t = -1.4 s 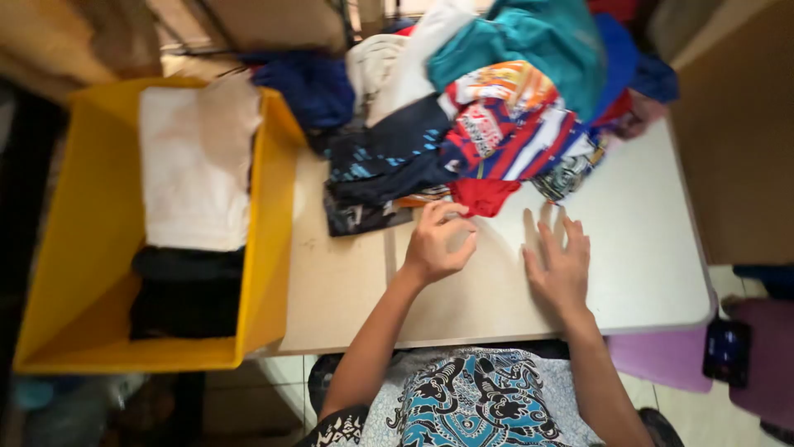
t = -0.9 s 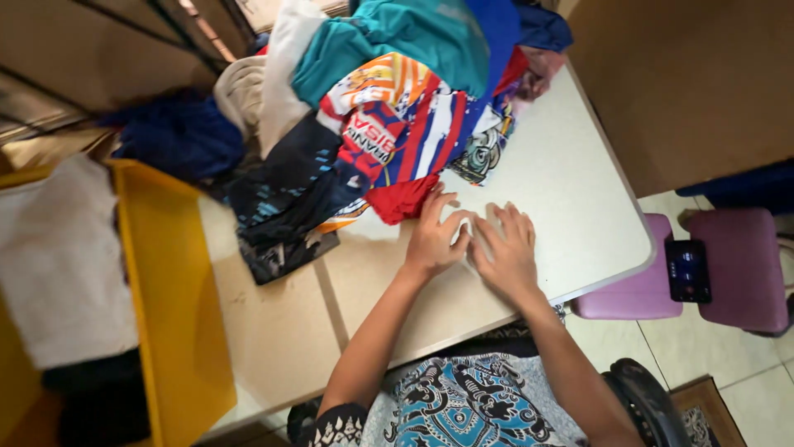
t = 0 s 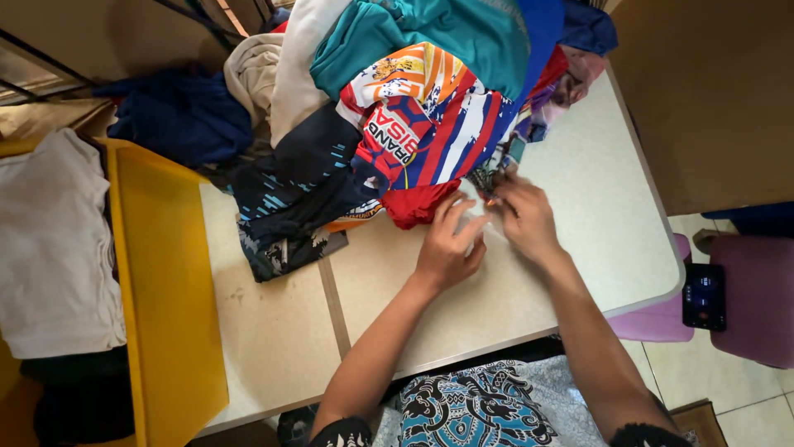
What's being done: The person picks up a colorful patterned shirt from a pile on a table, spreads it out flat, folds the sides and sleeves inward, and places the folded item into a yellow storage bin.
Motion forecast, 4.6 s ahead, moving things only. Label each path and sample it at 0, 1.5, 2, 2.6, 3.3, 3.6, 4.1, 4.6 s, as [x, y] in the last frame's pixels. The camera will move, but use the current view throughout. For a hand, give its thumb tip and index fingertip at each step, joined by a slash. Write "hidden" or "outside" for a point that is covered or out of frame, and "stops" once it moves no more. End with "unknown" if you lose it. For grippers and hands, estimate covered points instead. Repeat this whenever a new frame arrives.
orange flame-patterned PON XIX shirt: [496, 169] [517, 264] [495, 249] [494, 224] [554, 221] [508, 237] [502, 241] [521, 279]
left hand: [477, 236]/[487, 217] [470, 258]/[490, 241] [432, 224]/[447, 197] [457, 197]/[476, 179] [467, 235]/[458, 225] [490, 196]/[498, 174] [476, 224]/[419, 140] [509, 255]/[510, 193]
right hand: [500, 200]/[495, 192] [518, 272]/[516, 251] [599, 254]/[592, 250] [488, 265]/[520, 242] [641, 185]/[652, 172] [546, 275]/[561, 181] [529, 206]/[525, 180] [532, 242]/[497, 204]

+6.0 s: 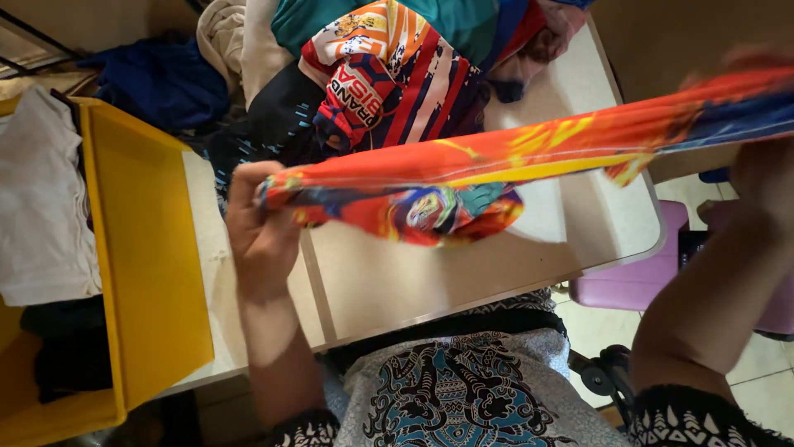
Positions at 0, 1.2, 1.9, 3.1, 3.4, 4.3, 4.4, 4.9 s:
orange flame-patterned PON XIX shirt: [459, 180] [481, 175] [475, 162] [475, 149] [474, 146] [462, 152] [467, 152] [460, 161]
left hand: [295, 195]/[285, 182] [358, 14]/outside [433, 99]/[443, 90] [348, 174]/[328, 165] [357, 206]/[342, 173] [313, 186]/[309, 179] [310, 186]/[306, 177] [328, 193]/[303, 163]
right hand: [762, 116]/[759, 121] [659, 189]/[662, 178] [607, 174]/[642, 144] [602, 158]/[625, 127] [599, 162]/[618, 134] [640, 149]/[640, 139] [653, 145]/[651, 137] [530, 155]/[541, 136]

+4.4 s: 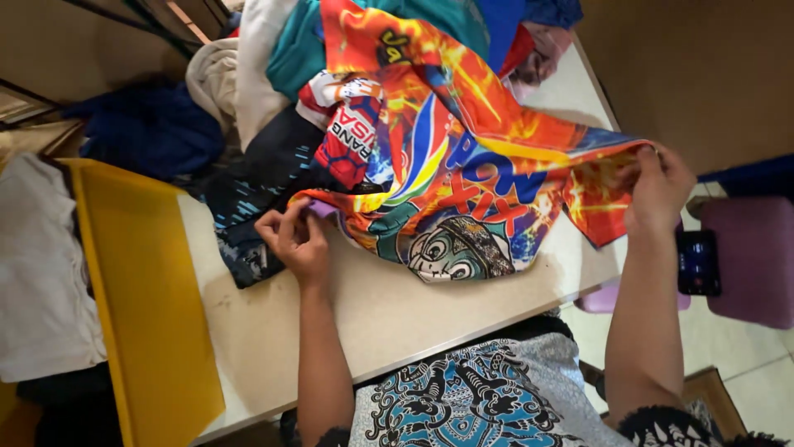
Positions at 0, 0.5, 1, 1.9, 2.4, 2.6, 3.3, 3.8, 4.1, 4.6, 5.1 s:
orange flame-patterned PON XIX shirt: [462, 168] [458, 176] [435, 184] [434, 213] [443, 257] [447, 253] [422, 263] [407, 244] [375, 195] [381, 156] [381, 156]
left hand: [310, 213]/[305, 205] [329, 219]/[302, 193] [248, 226]/[229, 219] [195, 241]/[200, 230] [235, 249]/[209, 232] [280, 260]/[270, 262] [162, 299]/[156, 283] [121, 306]/[123, 296] [40, 245]/[51, 235] [195, 199]/[157, 196] [282, 283]/[281, 283]
right hand: [643, 147]/[640, 139] [524, 166]/[533, 146] [494, 135]/[506, 122] [656, 112]/[657, 124] [523, 192]/[533, 187] [467, 225]/[492, 194] [523, 194]/[530, 180] [598, 143]/[584, 130] [611, 41]/[588, 32] [553, 32]/outside [603, 215]/[612, 199]

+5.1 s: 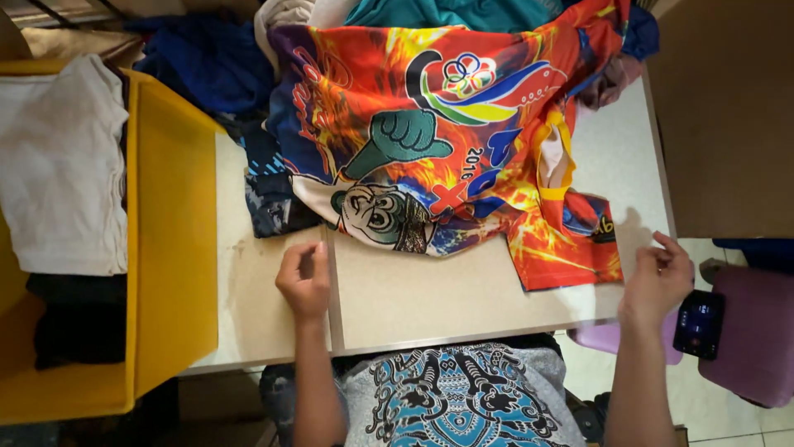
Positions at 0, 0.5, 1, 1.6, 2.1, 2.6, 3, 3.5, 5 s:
orange flame-patterned PON XIX shirt: [447, 143] [437, 144] [431, 141] [442, 149] [441, 148] [439, 149] [432, 159] [423, 174] [451, 181]
left hand: [318, 246]/[316, 246] [367, 216]/[327, 203] [326, 208]/[322, 202] [345, 220]/[307, 190] [383, 225]/[332, 182] [325, 208]/[316, 201] [297, 244]/[263, 220] [260, 269]/[241, 264] [511, 248]/[517, 245]
right hand: [641, 250]/[654, 237] [587, 254]/[611, 265] [692, 229]/[690, 246] [670, 241]/[663, 223] [646, 229]/[650, 219] [655, 198]/[652, 195] [650, 208]/[652, 209] [642, 200]/[631, 197] [592, 164]/[601, 153]

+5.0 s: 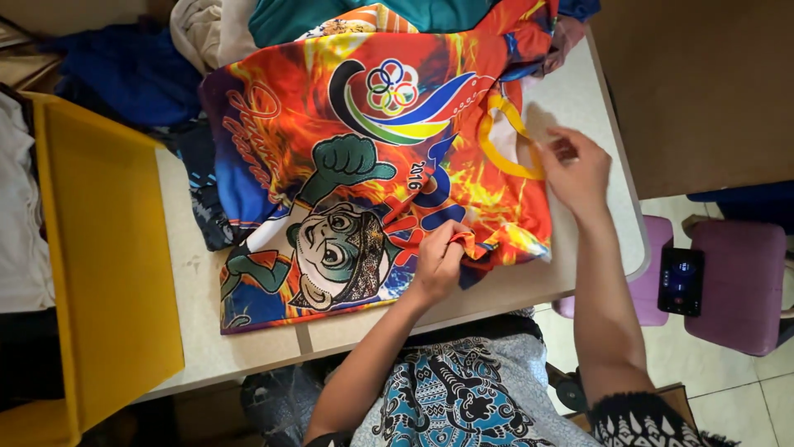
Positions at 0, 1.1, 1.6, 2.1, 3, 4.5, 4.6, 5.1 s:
left hand: [458, 241]/[464, 237] [466, 254]/[477, 249] [471, 264]/[490, 245] [466, 239]/[468, 241] [519, 313]/[527, 271] [481, 271]/[483, 261] [483, 261]/[480, 253] [473, 230]/[464, 247]
right hand: [535, 145]/[544, 132] [535, 132]/[551, 98] [577, 108]/[591, 93] [579, 118]/[604, 89] [572, 270]/[563, 261] [579, 240]/[564, 235] [577, 240]/[561, 236] [582, 232]/[569, 237]

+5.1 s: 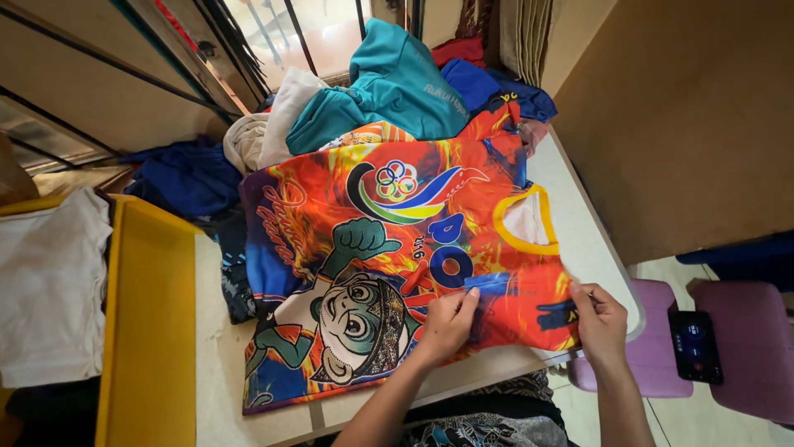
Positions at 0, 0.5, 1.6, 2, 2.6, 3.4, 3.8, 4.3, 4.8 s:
orange flame-patterned PON XIX shirt: [399, 258] [399, 260] [395, 262] [401, 254] [378, 275] [385, 281] [400, 277] [394, 284] [386, 292]
left hand: [474, 292]/[469, 309] [487, 297]/[485, 305] [507, 354]/[517, 348] [383, 344]/[385, 333] [259, 387]/[226, 379] [257, 414]/[237, 397] [254, 290]/[242, 280] [241, 224]/[232, 212] [236, 247]/[218, 227]
right hand: [575, 287]/[566, 293] [569, 289]/[566, 282] [578, 329]/[575, 328] [579, 314]/[584, 306] [526, 286]/[549, 279] [533, 273]/[552, 254] [536, 289]/[547, 262] [551, 294]/[566, 274] [431, 207]/[441, 171]

